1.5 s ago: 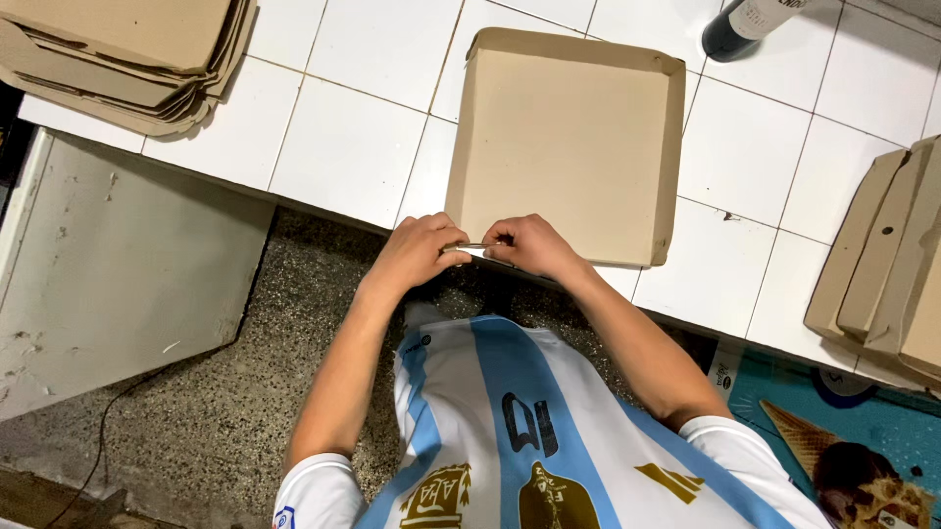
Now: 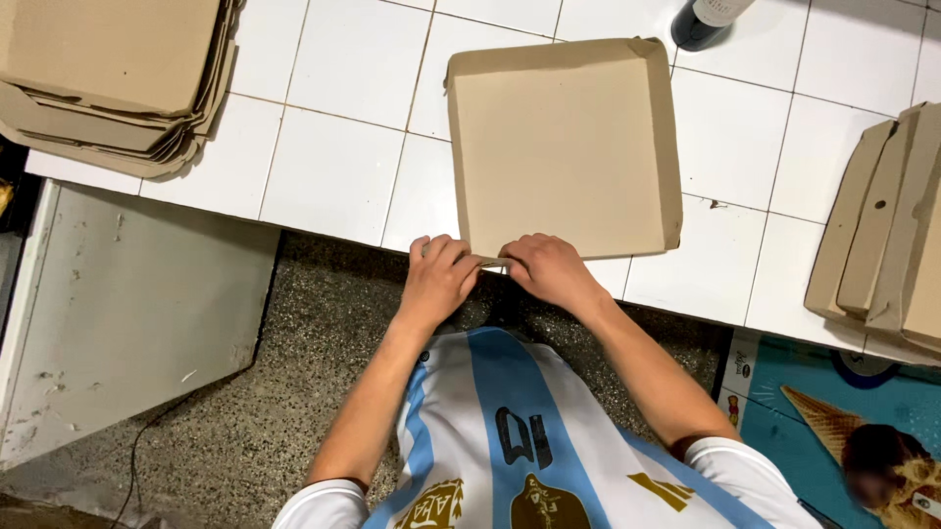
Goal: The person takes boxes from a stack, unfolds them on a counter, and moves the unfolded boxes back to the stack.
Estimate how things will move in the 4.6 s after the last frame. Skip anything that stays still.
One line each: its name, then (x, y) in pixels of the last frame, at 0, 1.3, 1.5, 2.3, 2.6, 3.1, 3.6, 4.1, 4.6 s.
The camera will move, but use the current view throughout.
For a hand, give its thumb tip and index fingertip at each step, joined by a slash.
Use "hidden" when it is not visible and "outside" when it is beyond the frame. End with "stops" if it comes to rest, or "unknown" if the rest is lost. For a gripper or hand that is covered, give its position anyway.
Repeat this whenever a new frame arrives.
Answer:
brown cardboard pizza box tray: (563, 150) (578, 167) (576, 165) (554, 137) (549, 130) (546, 131) (548, 127) (548, 125) (541, 136)
left hand: (477, 269)/(476, 263) (453, 265)/(462, 260) (462, 267)/(465, 245) (467, 211)/(467, 181) (513, 274)/(509, 259) (514, 270)/(510, 267) (508, 273)/(511, 273) (499, 264)/(474, 245) (457, 209)/(434, 207)
right hand: (510, 268)/(506, 261) (495, 257)/(489, 238) (495, 268)/(494, 244) (546, 280)/(547, 269) (531, 267)/(535, 263) (540, 272)/(537, 267) (537, 261)/(531, 264) (579, 247)/(576, 228) (643, 209)/(657, 188)

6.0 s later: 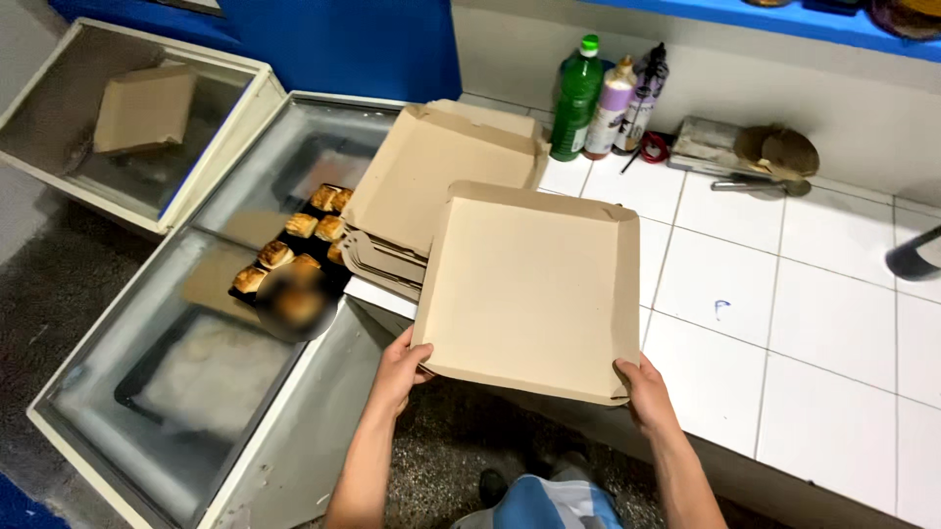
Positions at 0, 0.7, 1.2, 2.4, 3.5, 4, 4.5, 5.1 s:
brown cardboard pizza box tray: (529, 291) (443, 181) (440, 192) (444, 186) (462, 194) stops
left hand: (430, 347)/(421, 325) (353, 206)/(353, 194) (353, 203)/(361, 174) (408, 199)/(404, 166) (550, 493)/(550, 489) unknown
right hand: (622, 362)/(622, 346) (497, 245)/(514, 219) (485, 261)/(499, 245) (441, 216)/(484, 200) outside unknown

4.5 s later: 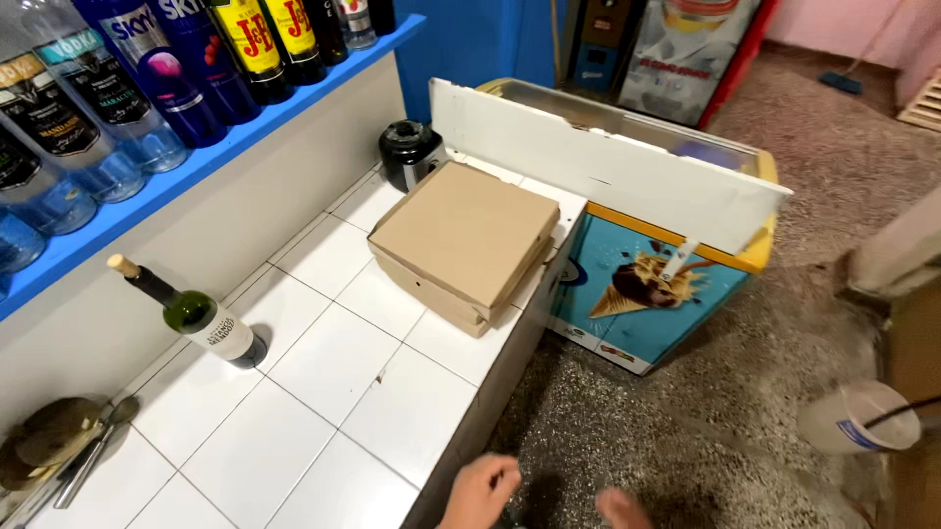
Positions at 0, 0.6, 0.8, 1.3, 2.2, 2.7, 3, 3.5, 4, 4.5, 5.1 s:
brown cardboard pizza box lid with hole: (465, 232) (470, 230) (470, 238) (474, 221) (317, 436) (313, 518) outside outside outside outside outside
left hand: (519, 472)/(522, 469) (491, 262)/(460, 259) (475, 255)/(435, 267) (469, 251)/(418, 263) outside outside outside outside/(399, 527) (395, 525)/outside outside outside
right hand: (598, 487)/(593, 495) (523, 205)/(521, 192) (514, 198)/(514, 183) (524, 174)/(519, 159) (395, 387)/(387, 348) (372, 417)/(355, 414) (367, 463)/(345, 443) (399, 517)/(387, 509) (420, 511)/(423, 505) (445, 512)/(433, 515) (379, 435)/(355, 434)

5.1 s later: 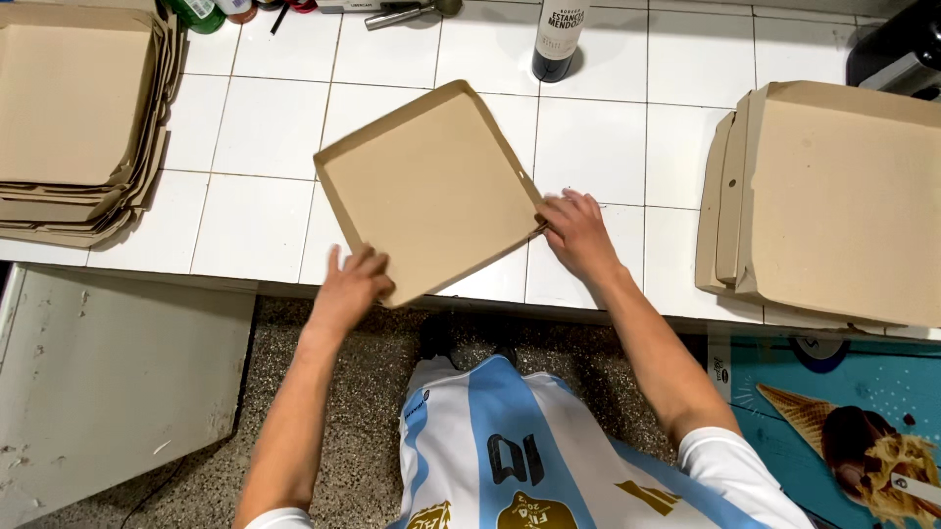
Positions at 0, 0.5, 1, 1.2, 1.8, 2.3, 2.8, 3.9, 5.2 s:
brown cardboard pizza box lid with hole: (429, 193) (422, 183) (422, 183) (423, 183) (420, 191) (416, 193) (420, 196) (418, 189) (408, 181)
left hand: (374, 299)/(392, 300) (503, 268)/(495, 250) (505, 243)/(500, 247) (505, 242)/(501, 251) (505, 245)/(504, 254) (508, 242)/(501, 252) (507, 261)/(514, 259) (470, 279)/(498, 266) (491, 237)/(490, 243)
right hand: (547, 231)/(537, 208) (516, 255)/(517, 246) (522, 250)/(526, 247) (517, 252)/(529, 249) (519, 254)/(526, 251) (520, 258)/(520, 252) (515, 261)/(521, 258) (519, 305)/(502, 301) (513, 247)/(508, 237)

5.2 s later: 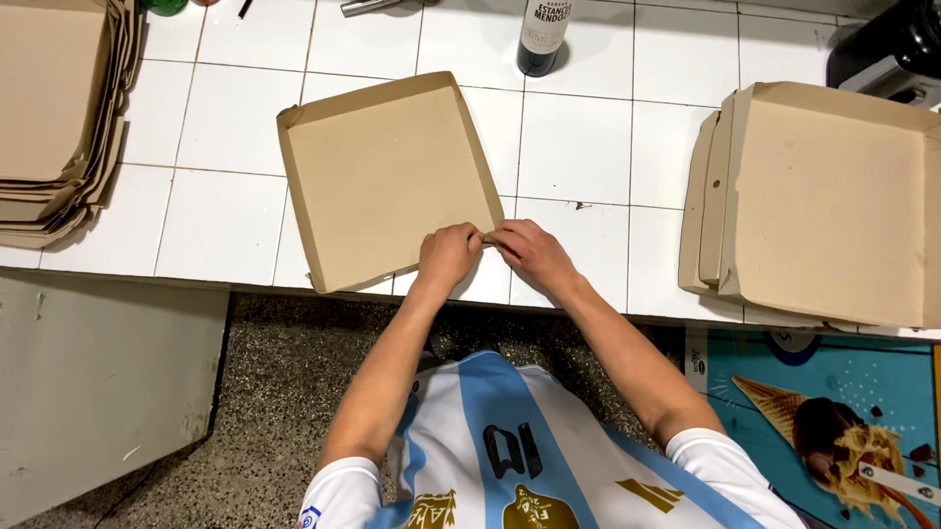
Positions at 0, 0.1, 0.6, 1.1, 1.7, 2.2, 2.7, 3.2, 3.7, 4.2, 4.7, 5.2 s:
brown cardboard pizza box lid with hole: (390, 179) (392, 181) (400, 181) (397, 192) (435, 162) (425, 158) (423, 160) (423, 161) (423, 171) (424, 180) (418, 188) (364, 217)
left hand: (476, 237)/(475, 243) (478, 235)/(476, 243) (476, 233)/(474, 243) (463, 270)/(468, 277) (366, 273)/(384, 265) (440, 241)/(438, 230) (494, 240)/(487, 245) (488, 241)/(484, 243) (490, 294)/(488, 269) (388, 240)/(345, 216) (329, 234)/(295, 229) (202, 265)/(185, 239)
right hand: (498, 248)/(494, 238) (497, 246)/(495, 238) (506, 252)/(497, 237) (519, 255)/(499, 241) (480, 262)/(468, 252) (511, 247)/(514, 234) (497, 259)/(510, 249) (503, 259)/(507, 258) (515, 261)/(520, 267) (493, 259)/(513, 232) (474, 246)/(518, 204) (390, 261)/(402, 234)

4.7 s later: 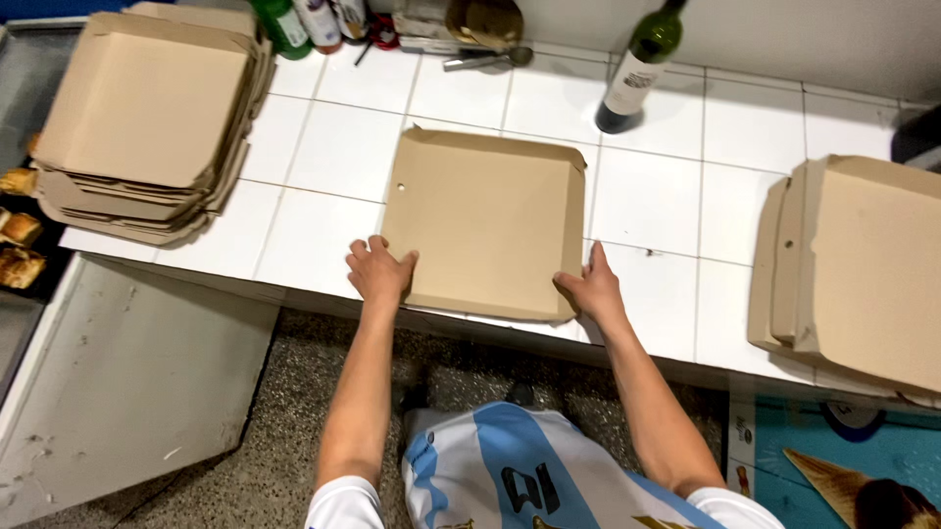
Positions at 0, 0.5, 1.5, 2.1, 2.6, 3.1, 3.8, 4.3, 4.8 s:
brown cardboard pizza box lid with hole: (485, 223) (433, 245) (219, 145) (237, 146) (244, 148) (248, 143) (229, 113) (229, 113) hidden
left hand: (415, 256)/(384, 249) (305, 271)/(291, 247) (45, 153)/(41, 137) (46, 123)/(27, 78) (95, 137)/(89, 112) (96, 136)/(89, 109) (144, 181)/(150, 147) (349, 428)/(371, 399) (502, 477)/(517, 454)
right hand: (552, 278)/(595, 244) (473, 285)/(483, 261) (161, 148)/(203, 98) (222, 164)/(238, 140) (198, 144)/(230, 128) (199, 152)/(238, 127) (317, 307)/(329, 312) (386, 510)/outside (483, 520)/outside

